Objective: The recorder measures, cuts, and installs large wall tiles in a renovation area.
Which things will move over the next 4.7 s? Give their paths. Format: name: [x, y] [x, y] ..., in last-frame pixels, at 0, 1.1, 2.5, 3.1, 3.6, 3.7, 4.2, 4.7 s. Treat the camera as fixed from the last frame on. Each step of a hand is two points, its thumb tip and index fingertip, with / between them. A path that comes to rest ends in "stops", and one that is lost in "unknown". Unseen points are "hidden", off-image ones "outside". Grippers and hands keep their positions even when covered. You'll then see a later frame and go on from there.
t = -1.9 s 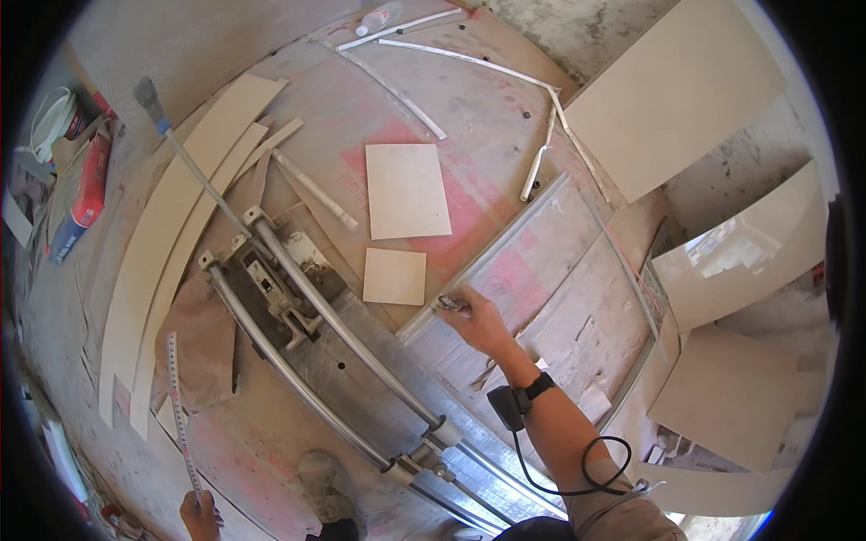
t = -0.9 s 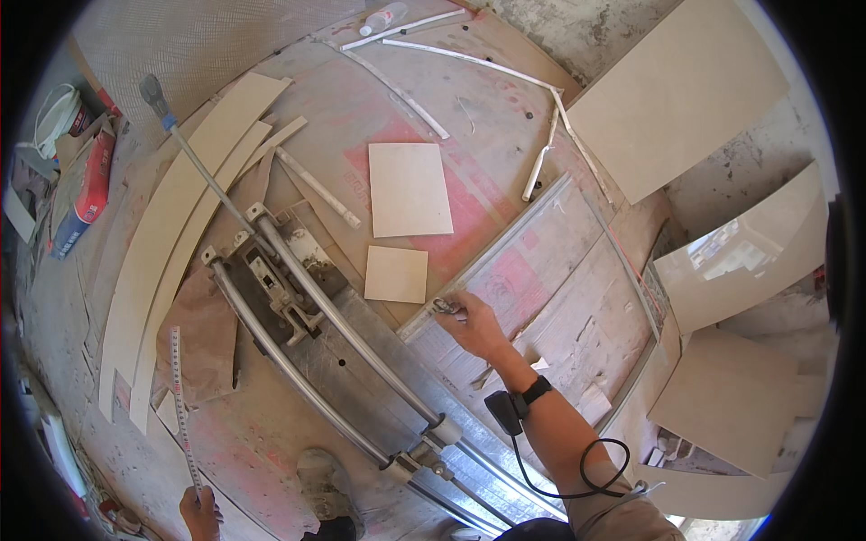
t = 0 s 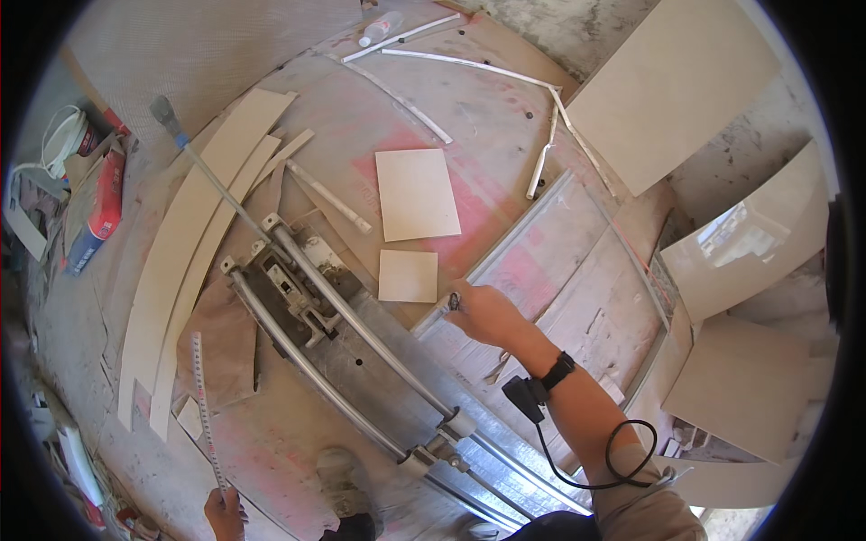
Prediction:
steel ruler: [208, 433] [187, 380] [352, 378] [350, 386] [357, 388] stops
left hand: [230, 487]/[235, 496] [195, 430]/[201, 439] [318, 401]/[311, 409] [324, 405]/[320, 408] [327, 407]/[329, 401] stops
right hand: [451, 308]/[453, 289] [521, 358]/[529, 348] [484, 348]/[488, 346] [467, 317]/[478, 289] [451, 308]/[457, 287] [451, 307]/[456, 289] [451, 296]/[469, 299] [459, 309]/[462, 300]

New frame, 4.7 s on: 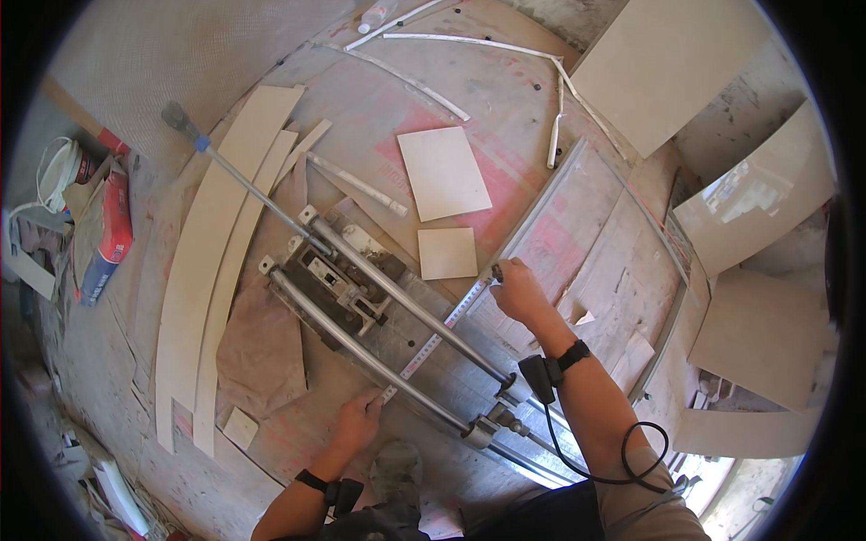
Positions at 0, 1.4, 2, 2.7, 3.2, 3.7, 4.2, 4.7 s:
steel ruler: [407, 372] [408, 372] [408, 371] [407, 373] [408, 373] [407, 374] [410, 371] [369, 436]
left hand: [379, 397]/[379, 391] [384, 393]/[383, 394] [384, 393]/[384, 395] [382, 394]/[384, 398] [382, 394]/[384, 398] [381, 396]/[382, 399] [383, 393]/[384, 404] [352, 442]/[345, 450]
right hand: [497, 281]/[498, 272] [494, 281]/[494, 272] [509, 281]/[500, 265] [502, 280]/[497, 273] [490, 281]/[501, 272] [485, 281]/[498, 275] [516, 277]/[537, 263] [658, 370]/[660, 365]

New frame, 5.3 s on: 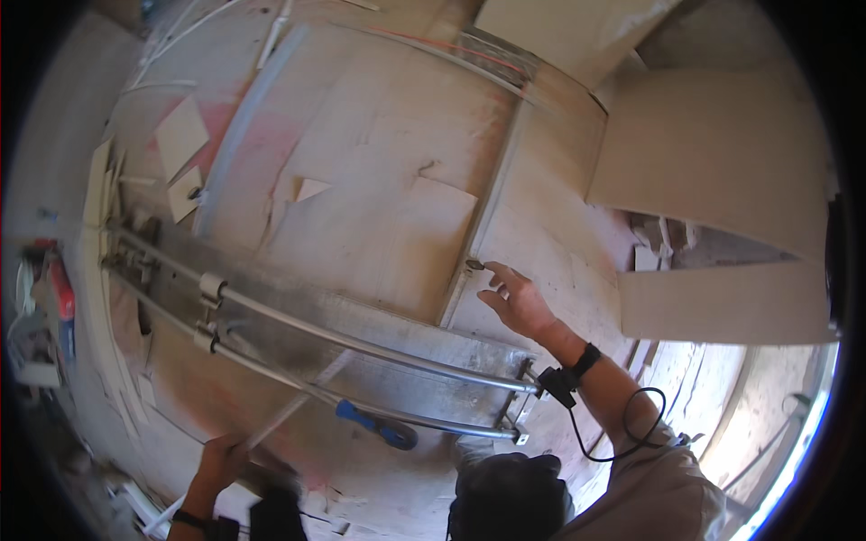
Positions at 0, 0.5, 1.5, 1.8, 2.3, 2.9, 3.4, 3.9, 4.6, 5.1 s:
steel ruler: [264, 431] [413, 388] [416, 387] [414, 391] stops
metal guide stop with dark knob: [474, 265] [473, 247] [475, 244] [472, 250] [470, 258] [466, 268] [464, 270] stops
left hand: [247, 450]/[248, 450] [402, 409]/[402, 415] [409, 403]/[408, 407] [407, 406]/[408, 406] [407, 408]/[408, 405] [405, 408]/[408, 407] stops
right hand: [482, 287]/[486, 259] [485, 249]/[476, 245] [460, 250]/[472, 243] [459, 255]/[469, 247] [453, 267]/[465, 257] [452, 274]/[464, 266] [451, 278]/[462, 270] unknown

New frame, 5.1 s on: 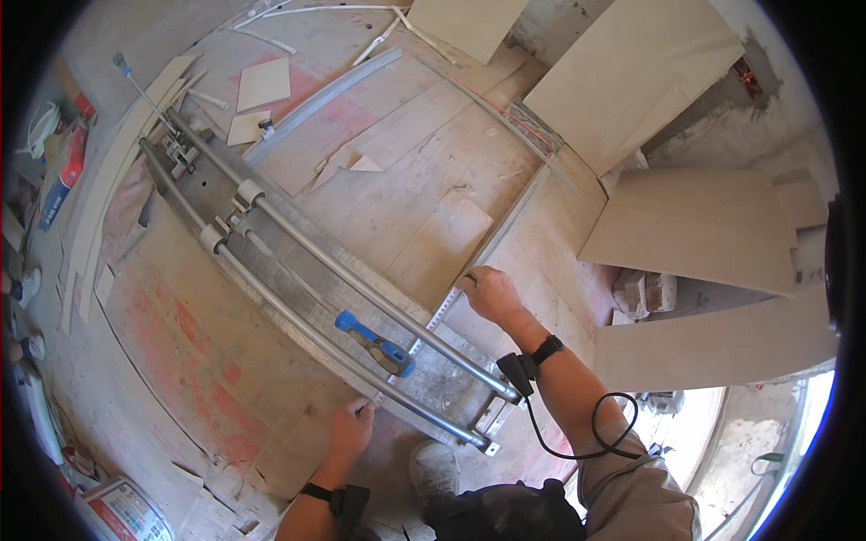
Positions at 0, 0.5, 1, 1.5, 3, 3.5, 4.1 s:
right hand: [459, 277]/[468, 276] [472, 276]/[468, 265] [480, 286]/[464, 277] stops

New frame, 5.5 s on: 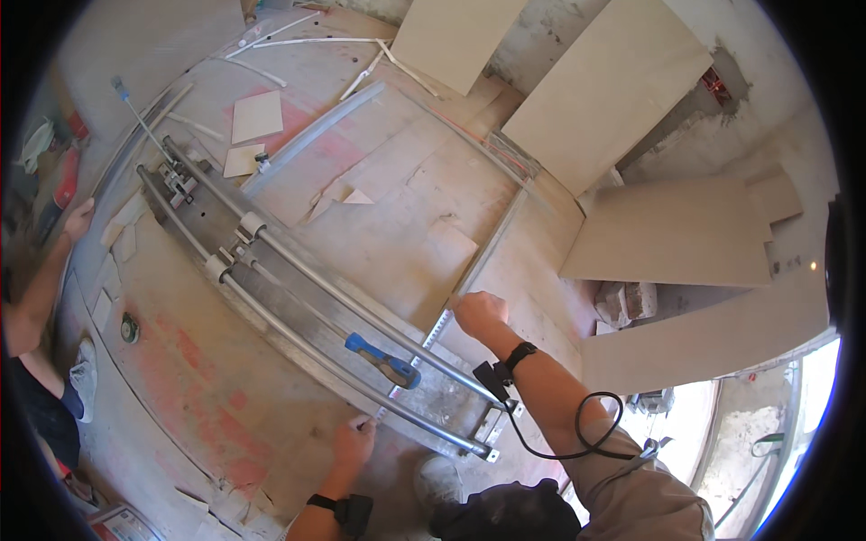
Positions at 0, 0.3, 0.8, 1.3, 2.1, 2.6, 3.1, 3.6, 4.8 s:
steel ruler: [387, 403] [383, 403] [342, 423] [339, 501] [774, 473] [718, 420] [699, 406] [725, 423] hidden
metal guide stop with dark knob: [456, 306] [458, 303] [469, 296] [487, 285] hidden hidden hidden hidden hidden
left hand: [372, 417]/[371, 422] [371, 413]/[369, 415] [322, 436]/[318, 434] outside outside unknown
right hand: [463, 307]/[463, 308] [457, 300]/[460, 303] [455, 302]/[465, 309] [486, 477]/[486, 490] [783, 453]/[772, 471] [726, 402]/[717, 415] [692, 428]/[686, 437] [738, 363]/[730, 374] [676, 51]/[681, 55]

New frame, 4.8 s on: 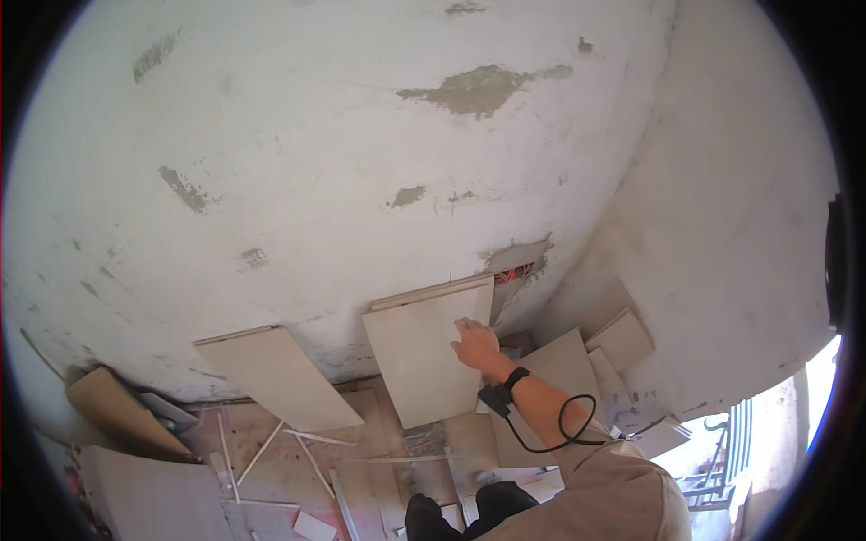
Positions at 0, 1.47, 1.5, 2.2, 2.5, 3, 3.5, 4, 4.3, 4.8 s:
large beige wall tile: [277, 379] [301, 406] [302, 411] [376, 466] [390, 468] [401, 481] [392, 491] [393, 465] [395, 450] [391, 409]
left hand: outside [317, 510]/[326, 509] [304, 500]/[313, 499] [320, 490]/[332, 483] [357, 496]/[365, 486] [352, 497]/[363, 493] [330, 506]/[341, 503] [326, 481]/[338, 475] [324, 476]/[305, 462] [318, 431]/[307, 427]
right hand: [465, 341]/[470, 319] [310, 384]/[314, 375] [310, 396]/[310, 387] [434, 470]/[418, 458] [439, 489]/[420, 475] [446, 500]/[426, 483] [445, 462]/[448, 457] [451, 425]/[451, 422] [459, 386]/[451, 393] [434, 377]/[432, 364]

